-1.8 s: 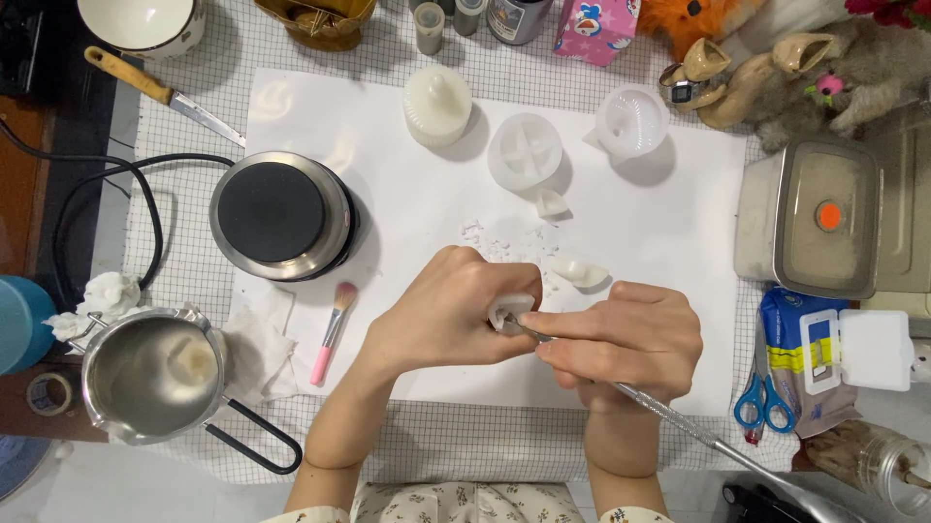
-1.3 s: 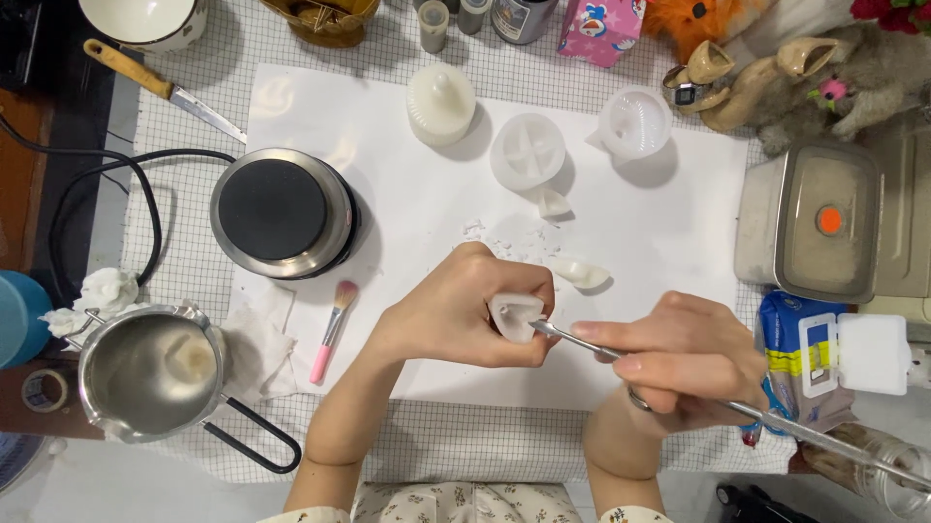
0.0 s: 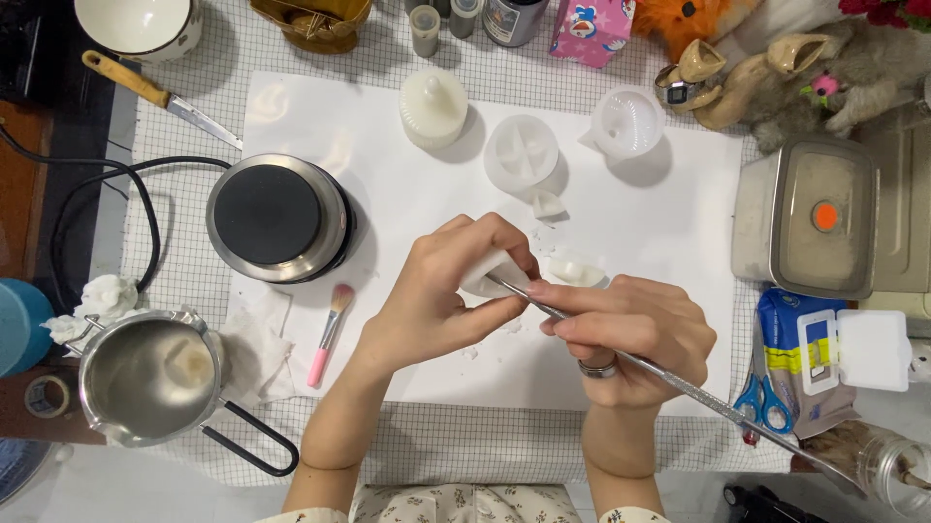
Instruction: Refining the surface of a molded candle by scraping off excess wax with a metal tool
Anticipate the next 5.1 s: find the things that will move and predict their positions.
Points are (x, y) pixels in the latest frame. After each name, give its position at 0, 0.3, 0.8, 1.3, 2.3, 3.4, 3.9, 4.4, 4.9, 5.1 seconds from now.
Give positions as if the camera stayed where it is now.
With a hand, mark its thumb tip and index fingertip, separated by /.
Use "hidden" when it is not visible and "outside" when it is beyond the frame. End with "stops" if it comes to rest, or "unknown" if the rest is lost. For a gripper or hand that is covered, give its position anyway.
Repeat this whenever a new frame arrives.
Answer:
small white molded candle: (493, 276) (495, 284) (482, 281) (485, 281) (501, 285) (465, 230) (469, 232) (488, 237) (489, 246) (492, 246)
long metal scraping tool: (669, 378) (703, 320) (677, 340) (687, 299) (660, 457) (548, 346) (549, 348) (562, 354) stops
left hand: (522, 291)/(522, 271) (545, 297)/(524, 278) (536, 281)/(513, 275) (528, 285)/(509, 272) (555, 324)/(531, 290) (492, 253)/(479, 197) (482, 255)/(484, 220) (525, 268)/(514, 223) (522, 265)/(503, 240) (528, 262)/(510, 239)
right hand: (571, 318)/(560, 326) (621, 306)/(628, 317) (584, 314)/(574, 320) (602, 335)/(602, 302) (700, 498)/(601, 441) (523, 322)/(530, 290) (539, 332)/(538, 289) stops

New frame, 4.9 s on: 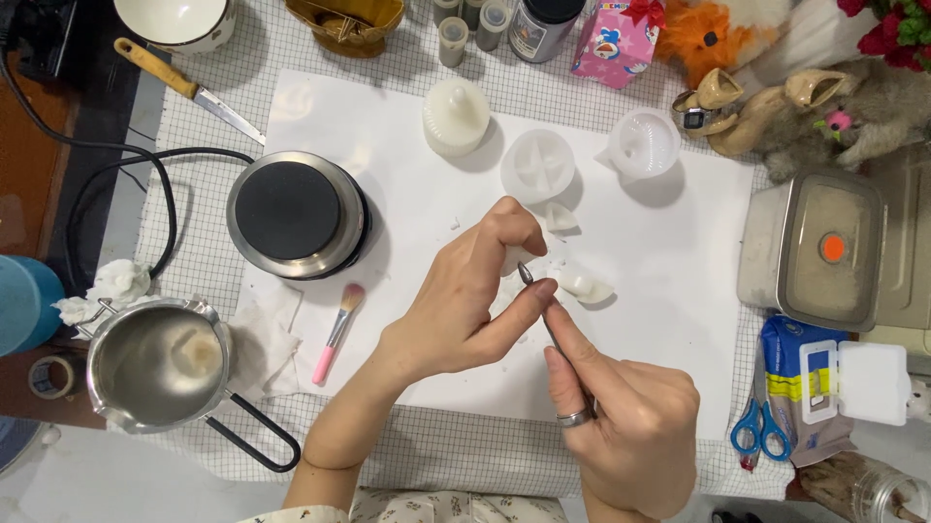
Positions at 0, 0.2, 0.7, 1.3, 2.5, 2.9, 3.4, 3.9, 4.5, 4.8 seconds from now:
small white molded candle: (514, 259) (516, 259) (525, 258) (526, 255) (499, 230) (500, 233) (510, 257) stops
long metal scraping tool: (576, 372) (574, 373) (570, 372) (562, 365) (530, 344) (539, 337) (574, 353) (579, 355) (573, 364) (566, 360)
left hand: (545, 280)/(528, 254) (550, 277)/(534, 253) (534, 271)/(536, 256) (528, 275)/(537, 256) (511, 245)/(500, 233) (514, 240)/(504, 232) (549, 286)/(525, 249) (556, 299)/(518, 229) (560, 303)/(525, 247) (553, 294)/(523, 242)
right hand: (560, 346)/(559, 312) (561, 345)/(558, 311) (561, 340)/(551, 303) (554, 336)/(546, 299) (518, 322)/(520, 284) (525, 313)/(529, 281) (554, 329)/(550, 298) (562, 340)/(560, 303) (556, 340)/(551, 313) (548, 333)/(544, 309)

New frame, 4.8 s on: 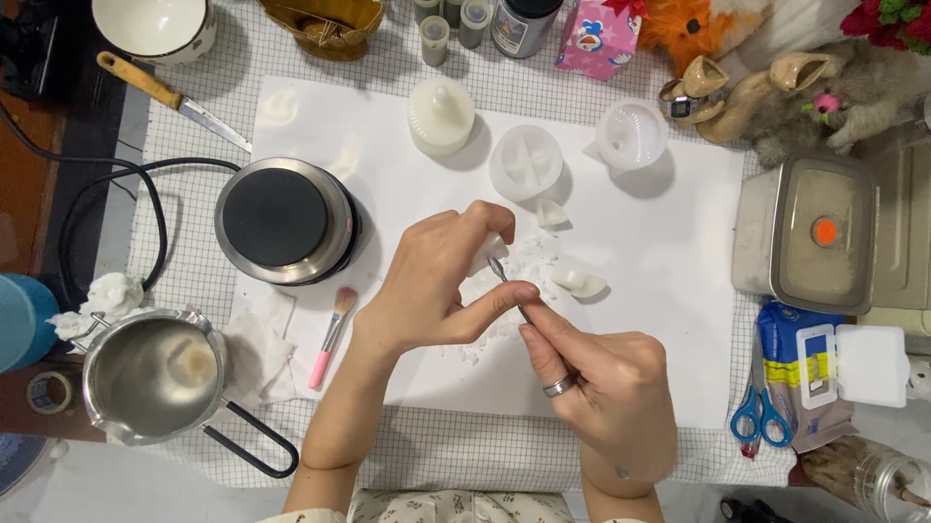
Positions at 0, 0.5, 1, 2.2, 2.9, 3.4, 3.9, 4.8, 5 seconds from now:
small white molded candle: (489, 251) (490, 254) (473, 243) (486, 256) (495, 258) (486, 249) (475, 245) (456, 234) (449, 236)
long metal scraping tool: (553, 356) (551, 356) (552, 364) (549, 360) (551, 360) (538, 348) (535, 341) (565, 341) (576, 346)
left hand: (535, 290)/(504, 240) (531, 281)/(506, 244) (533, 286)/(486, 226) (514, 267)/(496, 252) (521, 264)/(507, 254) (503, 251)/(494, 240) (493, 255)/(478, 242) (519, 282)/(465, 219) (508, 262)/(465, 225)
right hand: (534, 330)/(529, 306) (530, 328)/(525, 296) (534, 339)/(529, 306) (527, 330)/(524, 298) (528, 323)/(526, 295) (517, 317)/(519, 282) (511, 322)/(506, 285) (537, 327)/(522, 293) (558, 333)/(543, 303)

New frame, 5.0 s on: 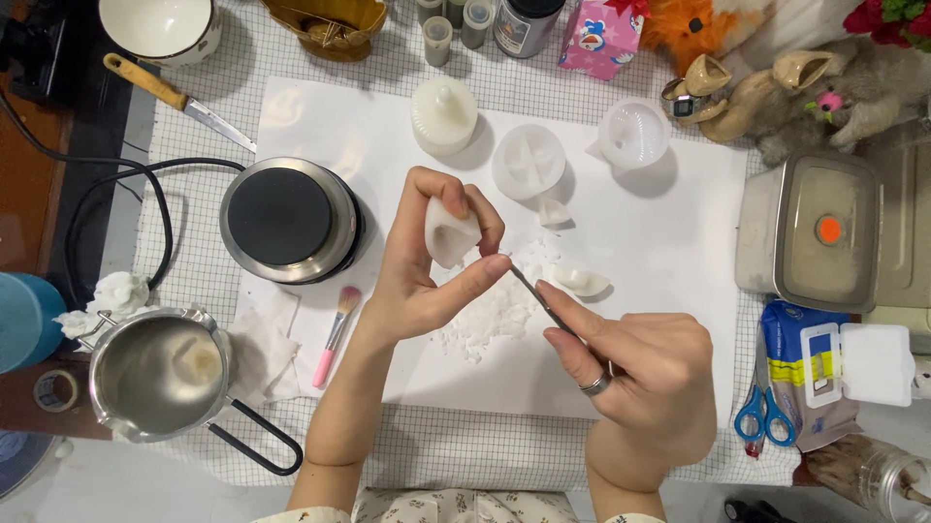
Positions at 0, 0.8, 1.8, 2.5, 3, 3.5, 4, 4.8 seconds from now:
small white molded candle: (451, 232) (492, 265) (493, 258) (493, 253) (491, 249) (496, 255) (487, 251) (490, 259)
long metal scraping tool: (577, 341) (574, 362) (563, 356) (563, 353) (558, 351) (567, 349) (565, 353) (565, 361)
left hand: (510, 257)/(467, 221) (532, 282)/(507, 252) (516, 271)/(507, 248) (514, 268)/(504, 246) (515, 259)/(499, 242) (522, 262)/(513, 245) (537, 278)/(496, 244) (529, 271)/(503, 252)
right hand: (560, 329)/(545, 299) (555, 339)/(549, 307) (543, 327)/(538, 295) (537, 320)/(532, 291) (533, 312)/(532, 286) (544, 313)/(529, 287) (541, 331)/(538, 301) (541, 331)/(543, 303)

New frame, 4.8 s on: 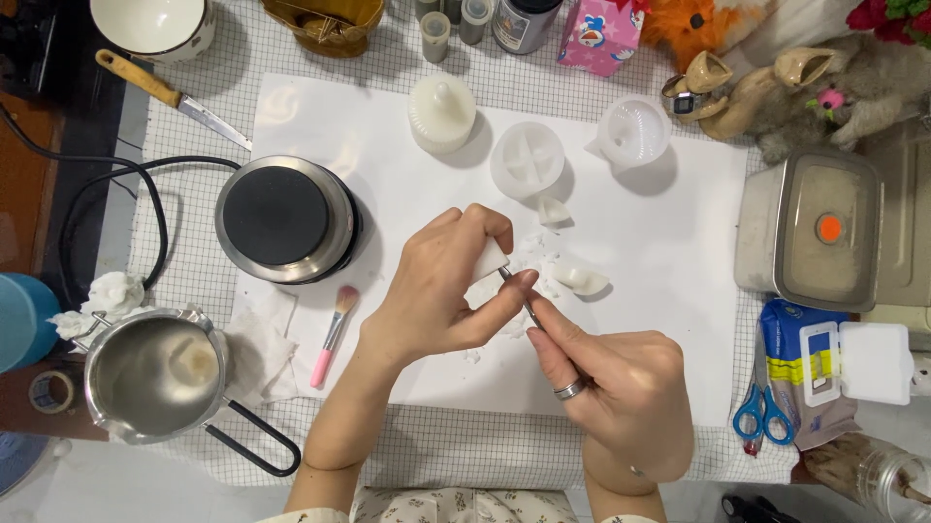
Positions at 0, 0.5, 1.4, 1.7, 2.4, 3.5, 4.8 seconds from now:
small white molded candle: (489, 260) (484, 260) (477, 249) (487, 259) (492, 259) (480, 272) (458, 247)
left hand: (528, 273)/(502, 253) (516, 270)/(497, 254) (534, 275)/(489, 230) (533, 273)/(503, 246) (539, 274)/(505, 247) (515, 277)/(497, 272) (498, 270)/(467, 241)
right hand: (540, 333)/(542, 304) (536, 330)/(534, 304) (537, 320)/(539, 293) (540, 326)/(540, 303) (543, 328)/(544, 302) (522, 333)/(525, 308) (561, 334)/(562, 305)

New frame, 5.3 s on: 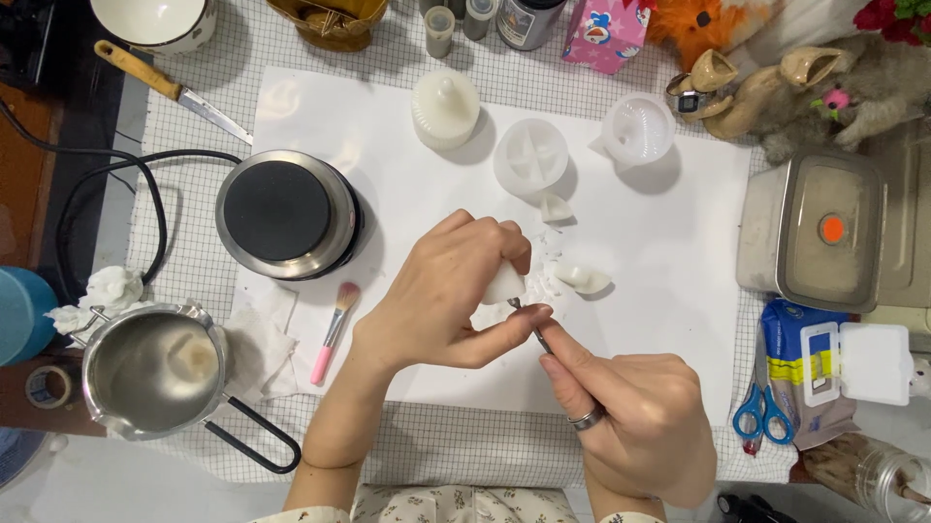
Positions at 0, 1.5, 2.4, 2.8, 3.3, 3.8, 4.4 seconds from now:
small white molded candle: (502, 283) (494, 265) (491, 268) (492, 265) (492, 274) (487, 266) (485, 256)
long metal scraping tool: (580, 392) (556, 368) (572, 355) (577, 348) (574, 361) stops
left hand: (547, 307)/(517, 272) (515, 274)/(506, 256) (542, 308)/(513, 256) (532, 319)/(515, 259) (533, 324)/(517, 274) (532, 317)/(514, 260) (532, 332)/(502, 248)
right hand: (555, 358)/(549, 328) (529, 333)/(528, 307) (545, 322)/(532, 305) (549, 329)/(532, 295) (546, 340)/(541, 306) (545, 327)/(534, 299) (553, 344)/(538, 309)

